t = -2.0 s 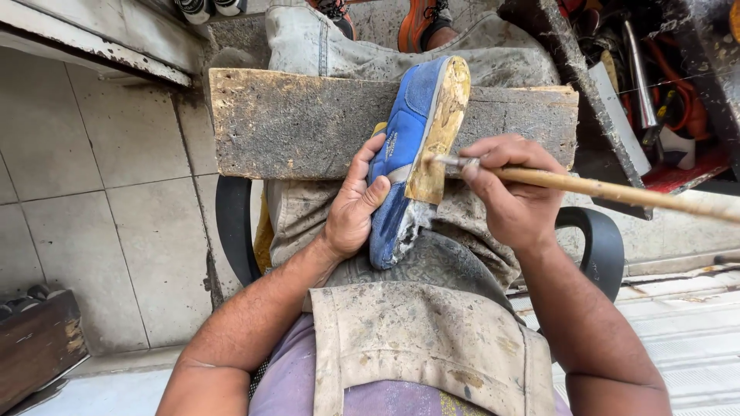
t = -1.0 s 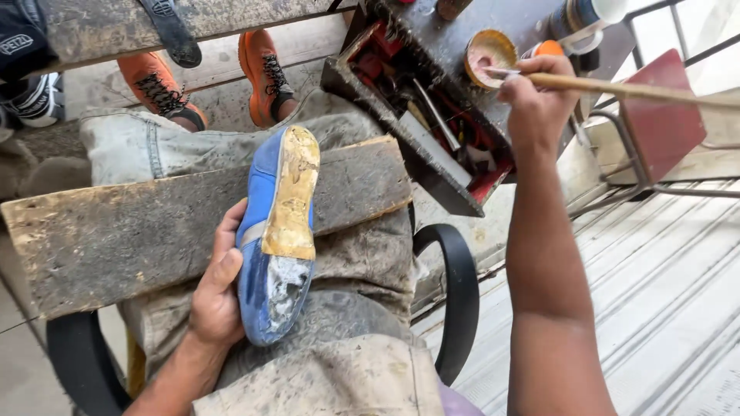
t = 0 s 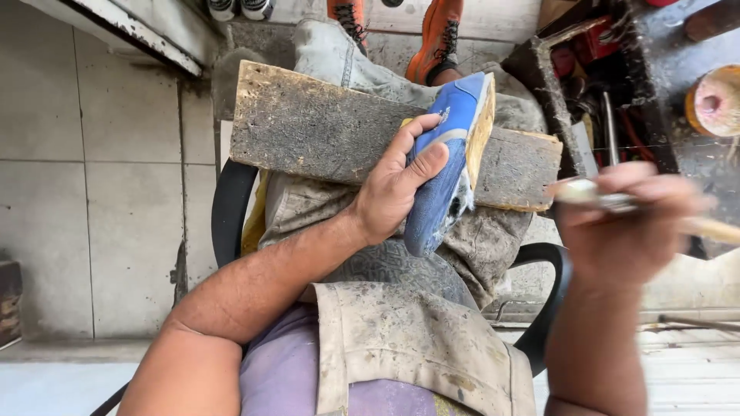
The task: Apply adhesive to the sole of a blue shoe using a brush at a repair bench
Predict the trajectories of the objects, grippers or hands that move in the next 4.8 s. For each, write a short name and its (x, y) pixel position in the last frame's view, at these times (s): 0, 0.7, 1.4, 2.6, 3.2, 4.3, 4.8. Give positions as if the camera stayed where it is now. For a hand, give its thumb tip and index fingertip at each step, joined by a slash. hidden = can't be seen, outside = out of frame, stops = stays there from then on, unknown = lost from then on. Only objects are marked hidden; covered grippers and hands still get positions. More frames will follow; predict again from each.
long wooden-handled brush: (659, 213) (620, 244) (578, 302) (624, 236) (612, 270) (554, 351) (551, 355)
left hand: (440, 149)/(443, 123) (456, 159)/(447, 122) (446, 149)/(439, 119) (452, 168)/(446, 128) (455, 173)/(448, 132) (452, 137)/(444, 119) (451, 133)/(445, 117)
right hand: (673, 207)/(654, 195) (525, 224)/(553, 216) (480, 274)/(501, 274) (526, 218)/(552, 210) (513, 256)/(527, 257) (472, 292)/(482, 307) (468, 298)/(479, 307)

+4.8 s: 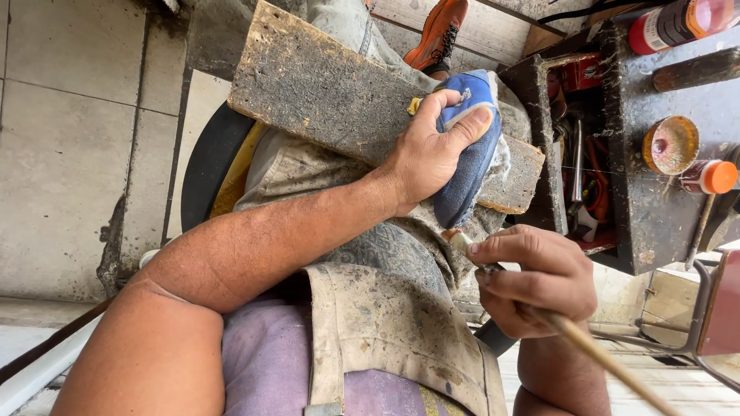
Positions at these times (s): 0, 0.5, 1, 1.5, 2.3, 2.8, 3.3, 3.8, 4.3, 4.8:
blue shoe: (472, 146) (479, 158) (487, 167) (485, 166) (481, 183) (444, 173) (446, 124) (517, 133) (532, 164) (530, 174)
long wooden-handled brush: (561, 326) (639, 233) (648, 262) (635, 273) (651, 268) outside outside (730, 201) outside outside
left hand: (486, 114)/(468, 102) (492, 138)/(476, 112) (490, 170)/(486, 123) (481, 178)/(484, 133) (461, 166)/(474, 151) (421, 174)/(443, 149) (431, 180)/(444, 74) (490, 190)/(526, 74) (510, 225)/(579, 113) (489, 234)/(572, 115)
right hand: (485, 272)/(493, 281) (541, 210)/(568, 207) (544, 220)/(573, 229) (537, 230)/(549, 239) (520, 234)/(527, 242) (701, 163)/(710, 155) (708, 152)/(725, 156) outside/(727, 196) (619, 213)/(660, 204) (644, 217)/(682, 211)

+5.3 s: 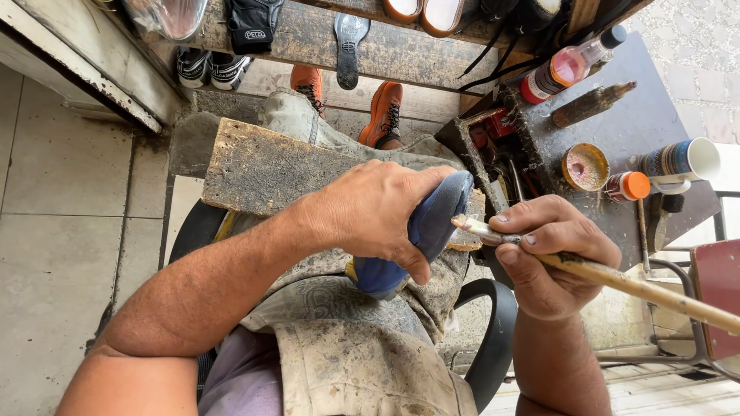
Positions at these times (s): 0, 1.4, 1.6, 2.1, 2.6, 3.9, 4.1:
blue shoe: (422, 231) (431, 218) (429, 218) (433, 228) (396, 242) (390, 233) (384, 234)
long wooden-handled brush: (598, 273) (605, 264) (599, 271) (591, 300) (602, 267) (577, 252) (570, 236)
left hand: (424, 285)/(452, 181) (422, 234)/(451, 185) (419, 247)/(450, 183) (405, 278)/(449, 185) (389, 286)/(442, 208) (385, 261)/(402, 220) (388, 264)/(413, 218)
right hand: (502, 247)/(527, 244) (514, 242)/(539, 234) (512, 254)/(535, 249) (498, 279)/(517, 275) (500, 252)/(519, 246) (485, 210)/(503, 221) (469, 211)/(490, 225)

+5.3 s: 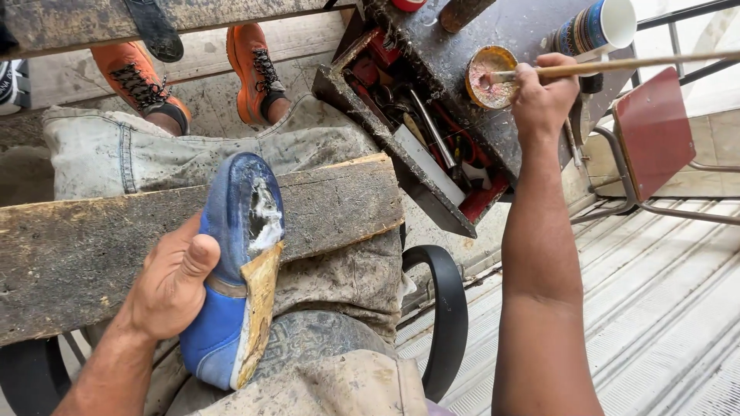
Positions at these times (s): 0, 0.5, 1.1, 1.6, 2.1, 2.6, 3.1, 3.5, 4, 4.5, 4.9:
blue shoe: (237, 272) (242, 281) (243, 323) (243, 333) (245, 319) (248, 319) (249, 319) (252, 321) (248, 330) (246, 340) (257, 338)
long wooden-handled brush: (610, 66) (529, 111) (473, 217) (465, 237) (431, 288) (431, 315) (439, 361) (443, 377) (450, 337) (470, 255) (485, 204)
left hand: (205, 239)/(246, 203) (223, 246)/(252, 194) (234, 280)/(267, 222) (240, 290)/(274, 227) (231, 273)/(267, 227) (235, 268)/(271, 224) (242, 275)/(274, 228) (242, 276)/(273, 226) (245, 300)/(279, 233) (243, 318)/(282, 240) (254, 311)/(285, 240)
right hand: (522, 66)/(535, 63) (550, 99)/(534, 97) (374, 210)/(394, 195) (366, 226)/(389, 216) (335, 286)/(361, 273) (330, 310)/(354, 301) (318, 322)/(340, 336) (317, 325)/(336, 345) (336, 299)/(360, 298) (351, 233)/(375, 233) (365, 217)/(392, 208)

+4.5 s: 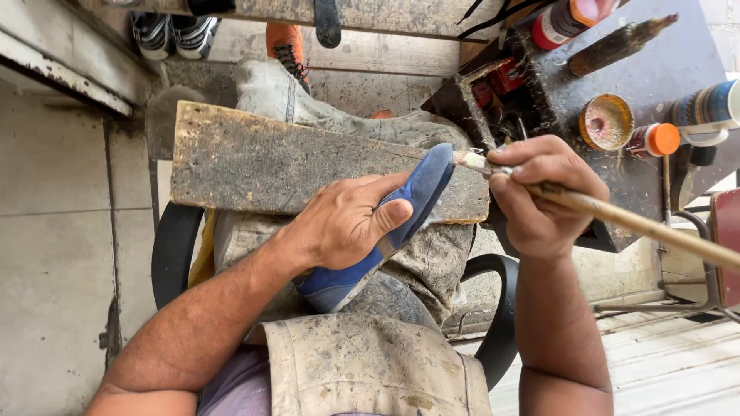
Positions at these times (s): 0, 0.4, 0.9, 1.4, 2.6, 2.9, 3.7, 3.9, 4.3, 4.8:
blue shoe: (384, 233) (392, 235) (384, 231) (377, 229) (377, 233) (377, 231) (373, 228) (375, 229) (376, 225) (353, 212)
long wooden-handled brush: (599, 209) (619, 176) (609, 165) (595, 207) (589, 205) (576, 186) (553, 207) (562, 202) (535, 230) outside
left hand: (407, 203)/(425, 174) (410, 205)/(428, 174) (395, 196)/(424, 177) (380, 195)/(402, 180) (382, 200)/(407, 195) (383, 200)/(401, 204) (376, 193)/(407, 175) (386, 194)/(407, 201) (388, 174)/(415, 170) (352, 218)/(370, 167)
right hand: (494, 175)/(514, 180) (506, 167)/(531, 167) (497, 168)/(524, 162) (466, 195)/(486, 205) (475, 190)/(507, 194) (480, 185)/(506, 180) (459, 213)/(478, 210) (468, 193)/(485, 205) (429, 232)/(449, 236) (644, 154)/(647, 150)

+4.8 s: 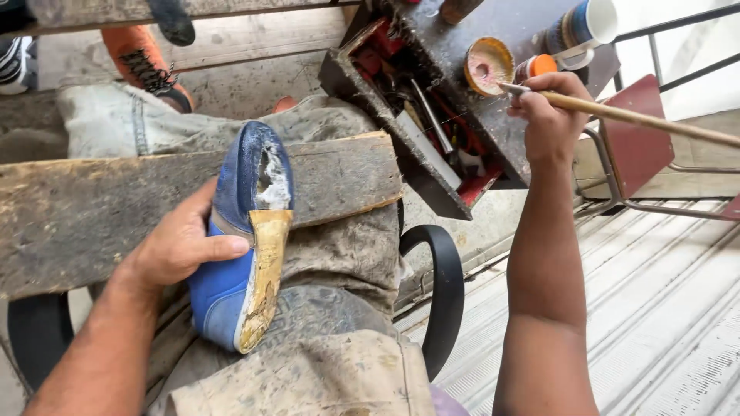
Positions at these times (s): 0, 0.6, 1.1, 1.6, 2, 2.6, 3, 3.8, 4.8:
blue shoe: (245, 237) (252, 252) (251, 255) (262, 257) stops
long wooden-handled brush: (619, 114) (609, 57) (533, 109) (414, 191) (400, 205) (406, 240) (406, 192) (419, 241) (407, 215)
left hand: (243, 246)/(253, 179) (251, 238)/(267, 190) (264, 236)/(264, 183) (273, 241)/(273, 182) (273, 239)/(274, 180) (274, 238)/(275, 179) (276, 242)/(279, 183) (280, 245)/(283, 185) (280, 249)/(285, 189)
right hand: (523, 93)/(524, 88) (522, 54)/(533, 53) (507, 87)/(506, 77) (332, 220)/(344, 199) (308, 226)/(322, 217) (299, 256)/(315, 257) (315, 199)/(326, 197) (312, 235)/(321, 241) (303, 241)/(318, 242)

